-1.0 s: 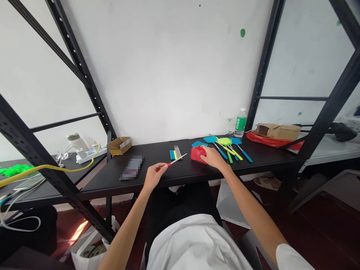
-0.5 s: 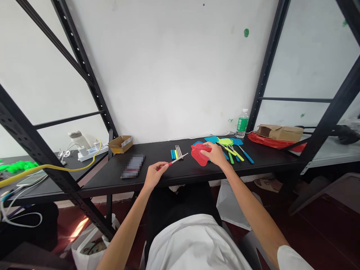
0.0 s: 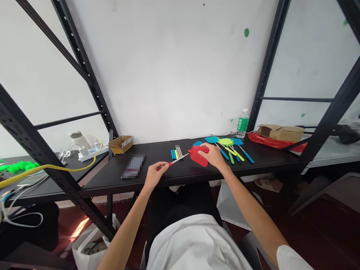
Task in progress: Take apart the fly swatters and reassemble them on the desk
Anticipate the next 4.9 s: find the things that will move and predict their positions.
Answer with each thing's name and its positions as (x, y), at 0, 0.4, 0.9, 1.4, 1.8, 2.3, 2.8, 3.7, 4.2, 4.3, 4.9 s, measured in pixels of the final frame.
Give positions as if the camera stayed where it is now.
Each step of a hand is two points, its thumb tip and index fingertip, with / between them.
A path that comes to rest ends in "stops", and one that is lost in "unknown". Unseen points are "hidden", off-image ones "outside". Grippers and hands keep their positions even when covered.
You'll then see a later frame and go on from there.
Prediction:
red swatter handle with metal rod: (174, 161) (174, 163) (172, 163) (171, 163) (166, 160) (165, 160) (164, 160) (166, 161) (165, 163) stops
red swatter head: (199, 155) (193, 159) (191, 160) (190, 157) (193, 154) stops
left hand: (168, 165)/(169, 165) (169, 166)/(169, 166) (168, 166)/(168, 167) (169, 167)/(168, 165) (162, 163)/(162, 161) (157, 160)/(159, 162) (155, 160)/(158, 162) (158, 162)/(159, 167) (158, 163)/(155, 169) stops
right hand: (201, 152)/(200, 149) (195, 154)/(192, 151) (192, 156)/(188, 153) (190, 161)/(186, 154) (192, 155)/(191, 155) (194, 152)/(195, 151) stops

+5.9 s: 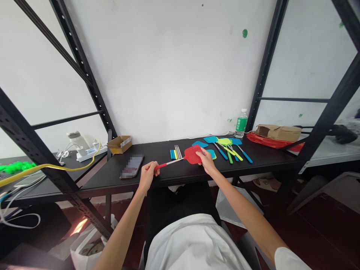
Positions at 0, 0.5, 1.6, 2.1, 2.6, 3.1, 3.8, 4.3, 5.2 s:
red swatter handle with metal rod: (165, 164) (166, 164) (166, 164) (163, 153) (183, 160) (219, 147) (230, 149) (228, 150) (225, 148)
red swatter head: (193, 154) (194, 155) (193, 155) (175, 128) (204, 134) (235, 143) (237, 141) (246, 144) (227, 139)
left hand: (157, 162)/(158, 171) (158, 162)/(156, 174) (159, 164)/(157, 175) (159, 160)/(161, 163) (179, 170)/(182, 169) (170, 171)/(172, 167) stops
right hand: (196, 152)/(195, 149) (196, 151)/(195, 149) (195, 154)/(194, 148) (188, 155)/(183, 155) (182, 161)/(179, 163) (219, 144)/(221, 146) (229, 144)/(232, 145) (221, 147)/(223, 145) (205, 152)/(203, 148)

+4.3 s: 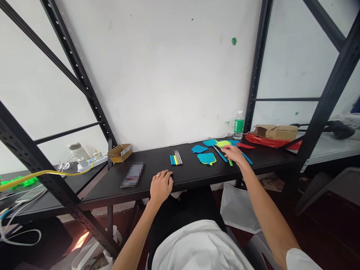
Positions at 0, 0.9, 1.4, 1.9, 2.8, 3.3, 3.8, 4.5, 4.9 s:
red swatter head: (244, 146) (225, 142) stops
yellow-green swatter handle: (175, 159) (175, 159) (175, 159) (175, 159) (175, 159) (175, 159) (179, 163) (167, 169) (164, 173)
metal rod: hidden (179, 156) (179, 156) (179, 156) (180, 158) (183, 158) (186, 155) (196, 157) (191, 162)
left hand: (170, 177)/(173, 173) (170, 177)/(173, 173) (170, 177)/(173, 173) (170, 177)/(173, 174) (170, 178)/(173, 173) (170, 178)/(173, 173) (180, 171)/(182, 168) (166, 174)/(169, 173) (166, 175)/(169, 173)
right hand: (221, 150)/(222, 148) (205, 156)/(203, 152) (189, 169)/(186, 163) (176, 170)/(174, 164) (184, 162)/(182, 161) (184, 162)/(185, 165) (189, 158)/(190, 163) (194, 158)/(194, 159) (193, 158)/(191, 161)

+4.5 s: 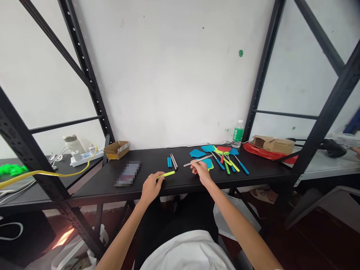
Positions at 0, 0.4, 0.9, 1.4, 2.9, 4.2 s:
metal rod: (194, 162) (189, 166) (187, 166) (187, 167) (181, 167) (179, 171)
right hand: (192, 162)/(191, 164) (190, 162)/(188, 165) (192, 161)/(188, 165) (191, 161)/(188, 165) (187, 165)/(185, 167) (185, 170)/(183, 169)

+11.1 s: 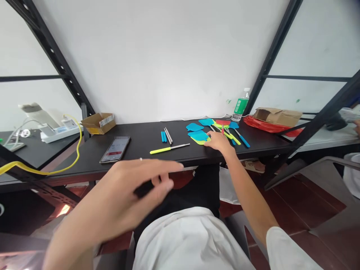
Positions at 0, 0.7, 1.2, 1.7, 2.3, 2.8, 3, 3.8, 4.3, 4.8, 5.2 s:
yellow-green swatter handle: (160, 150) (160, 152) (159, 151) (158, 149) (157, 146) stops
metal rod: (180, 146) (179, 146) (178, 147) (177, 148) (176, 140) (175, 138) (175, 138) (175, 136) stops
yellow-green swatter head: (200, 140) (198, 141) (210, 133) (208, 121) (203, 122) (199, 127) (198, 128) (197, 126) stops
left hand: (164, 175)/(170, 162) (157, 153)/(157, 153) (155, 152)/(156, 152) (153, 151)/(155, 151) (150, 146)/(154, 153) stops
right hand: (206, 144)/(207, 135) (210, 143)/(208, 135) (216, 139)/(219, 140) (208, 132)/(208, 135) (198, 130)/(196, 131) (197, 130)/(199, 129) (199, 128)/(202, 130) (197, 129)/(198, 129) (197, 128)/(196, 128) stops

